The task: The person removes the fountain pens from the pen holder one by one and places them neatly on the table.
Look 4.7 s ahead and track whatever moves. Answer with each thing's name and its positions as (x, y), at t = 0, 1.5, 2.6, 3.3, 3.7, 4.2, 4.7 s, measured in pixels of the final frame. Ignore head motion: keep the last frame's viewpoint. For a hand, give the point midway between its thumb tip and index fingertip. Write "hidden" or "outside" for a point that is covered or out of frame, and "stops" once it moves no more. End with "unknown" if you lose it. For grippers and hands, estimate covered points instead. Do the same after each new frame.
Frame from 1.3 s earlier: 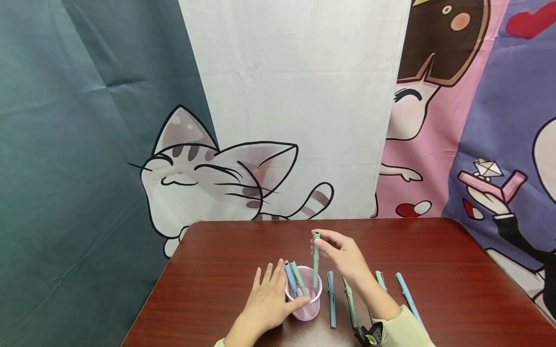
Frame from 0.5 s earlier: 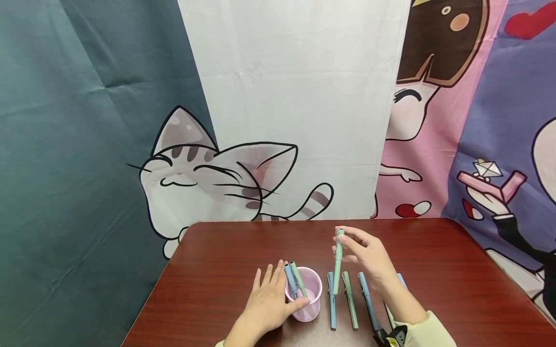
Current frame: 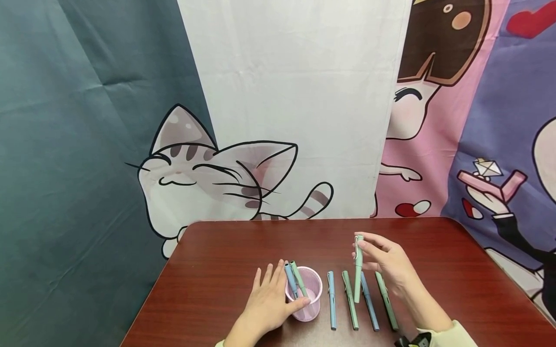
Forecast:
light green fountain pen: (358, 269) (405, 283) (429, 291) (434, 294) (436, 297) stops
right hand: (357, 240) (401, 251) (424, 260) (428, 266) (429, 270) (425, 274) (422, 277)

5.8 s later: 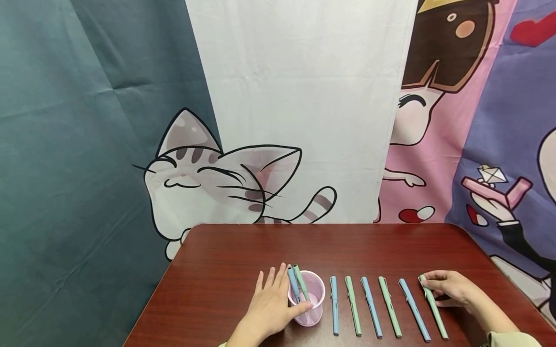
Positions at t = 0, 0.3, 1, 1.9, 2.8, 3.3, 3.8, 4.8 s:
light green fountain pen: (434, 307) (436, 308) (437, 310) (446, 314) stops
right hand: (424, 284) (422, 284) (423, 284) (401, 267) (368, 262) (352, 262) (338, 262) (315, 264)

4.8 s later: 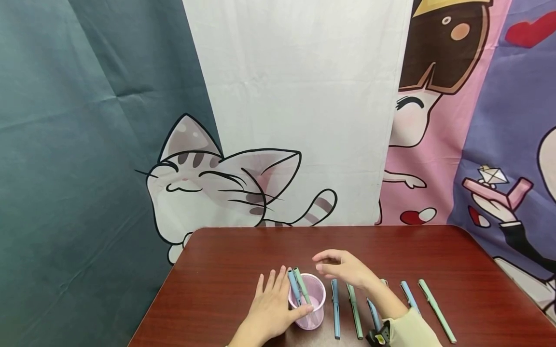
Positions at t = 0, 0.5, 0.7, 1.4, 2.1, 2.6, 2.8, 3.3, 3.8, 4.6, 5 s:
light green fountain pen: (306, 292) (306, 292) (306, 292) (306, 292) (306, 294) (308, 290) (308, 288) (309, 274) (316, 268) (352, 273) (371, 277)
right hand: (315, 266) (305, 268) (303, 269) (297, 274) (295, 276) (298, 271) (299, 268) (304, 253) (313, 246) (349, 247) (369, 250)

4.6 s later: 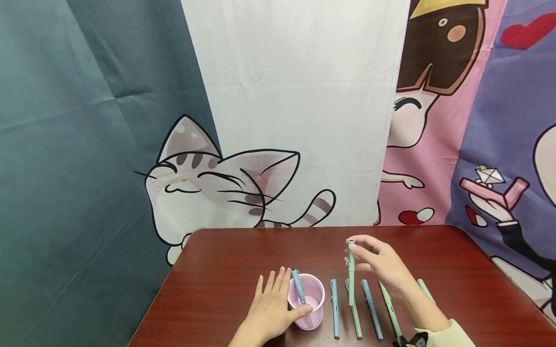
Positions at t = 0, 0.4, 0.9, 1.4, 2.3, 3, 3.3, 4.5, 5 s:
light green fountain pen: (351, 273) (370, 276) (392, 282) (413, 287) hidden (458, 303) (458, 304) hidden (458, 309)
right hand: (349, 247) (368, 250) (390, 253) (410, 258) unknown

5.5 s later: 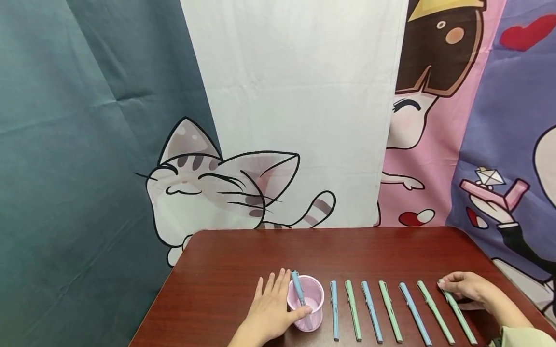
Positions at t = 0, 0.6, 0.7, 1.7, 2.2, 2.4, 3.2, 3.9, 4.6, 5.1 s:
right hand: (441, 289) (442, 289) (442, 289) (440, 275) (409, 263) (396, 262) (352, 261) (328, 264) (314, 266) (303, 270)

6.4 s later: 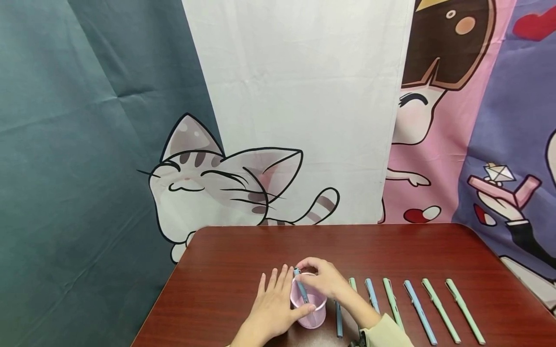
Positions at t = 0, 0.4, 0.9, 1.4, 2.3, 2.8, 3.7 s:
light blue fountain pen: (304, 293) (304, 293) (305, 291) (308, 279) (330, 270) (346, 271) (387, 281)
right hand: (295, 276) (296, 277) (299, 273) (306, 259) (331, 245) (348, 245) (387, 254)

